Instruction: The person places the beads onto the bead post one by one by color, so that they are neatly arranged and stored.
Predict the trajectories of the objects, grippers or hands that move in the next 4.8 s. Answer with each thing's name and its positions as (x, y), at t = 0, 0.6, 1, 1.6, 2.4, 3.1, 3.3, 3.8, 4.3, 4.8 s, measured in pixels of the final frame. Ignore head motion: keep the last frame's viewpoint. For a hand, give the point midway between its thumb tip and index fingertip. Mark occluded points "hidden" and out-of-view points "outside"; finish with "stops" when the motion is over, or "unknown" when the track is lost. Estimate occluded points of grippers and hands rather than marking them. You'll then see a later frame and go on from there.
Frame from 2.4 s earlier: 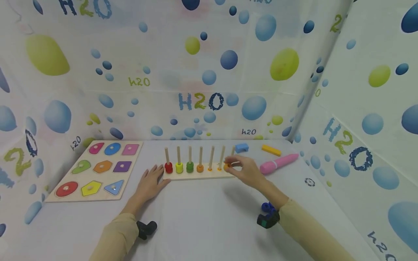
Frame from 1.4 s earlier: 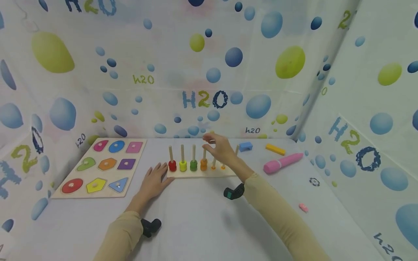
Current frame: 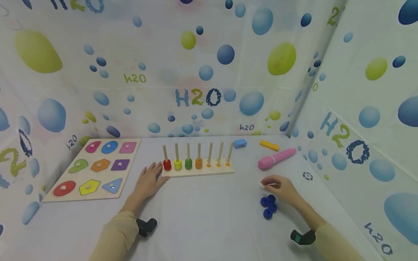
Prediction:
dark blue wooden bead: (271, 199) (271, 199) (270, 195) (232, 160) (211, 142) (209, 165) stops
right hand: (258, 184) (265, 196) (264, 192) (227, 158) (206, 139) (226, 151) (236, 168) (257, 193) (266, 204) (268, 200)

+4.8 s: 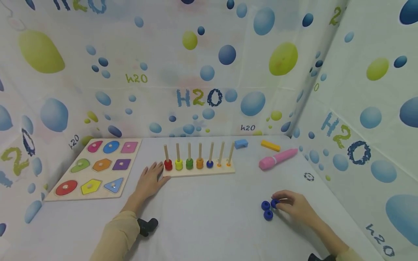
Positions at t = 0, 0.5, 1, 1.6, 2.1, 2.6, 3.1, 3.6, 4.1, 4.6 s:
dark blue wooden bead: (274, 204) (239, 164) (214, 141) (211, 162) stops
dark blue wooden bead: (266, 206) (266, 206) (266, 206) (266, 206) (266, 206) (266, 206) (270, 210) (264, 202) (234, 163) (215, 143)
right hand: (269, 200) (235, 161) (209, 138) (210, 139) (228, 161) (251, 193) (265, 205) (258, 199) (229, 161) (209, 141)

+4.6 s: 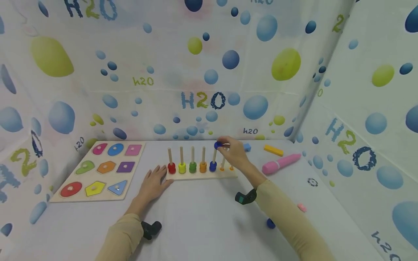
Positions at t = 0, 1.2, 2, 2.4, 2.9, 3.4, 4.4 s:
dark blue wooden bead: (217, 145) (214, 161) stops
dark blue wooden bead: (270, 223) (270, 223) (271, 223) (271, 223) (259, 187) (224, 151) (214, 156)
right hand: (212, 144) (239, 177) (266, 219) (265, 219) (253, 185) (218, 149) (219, 144)

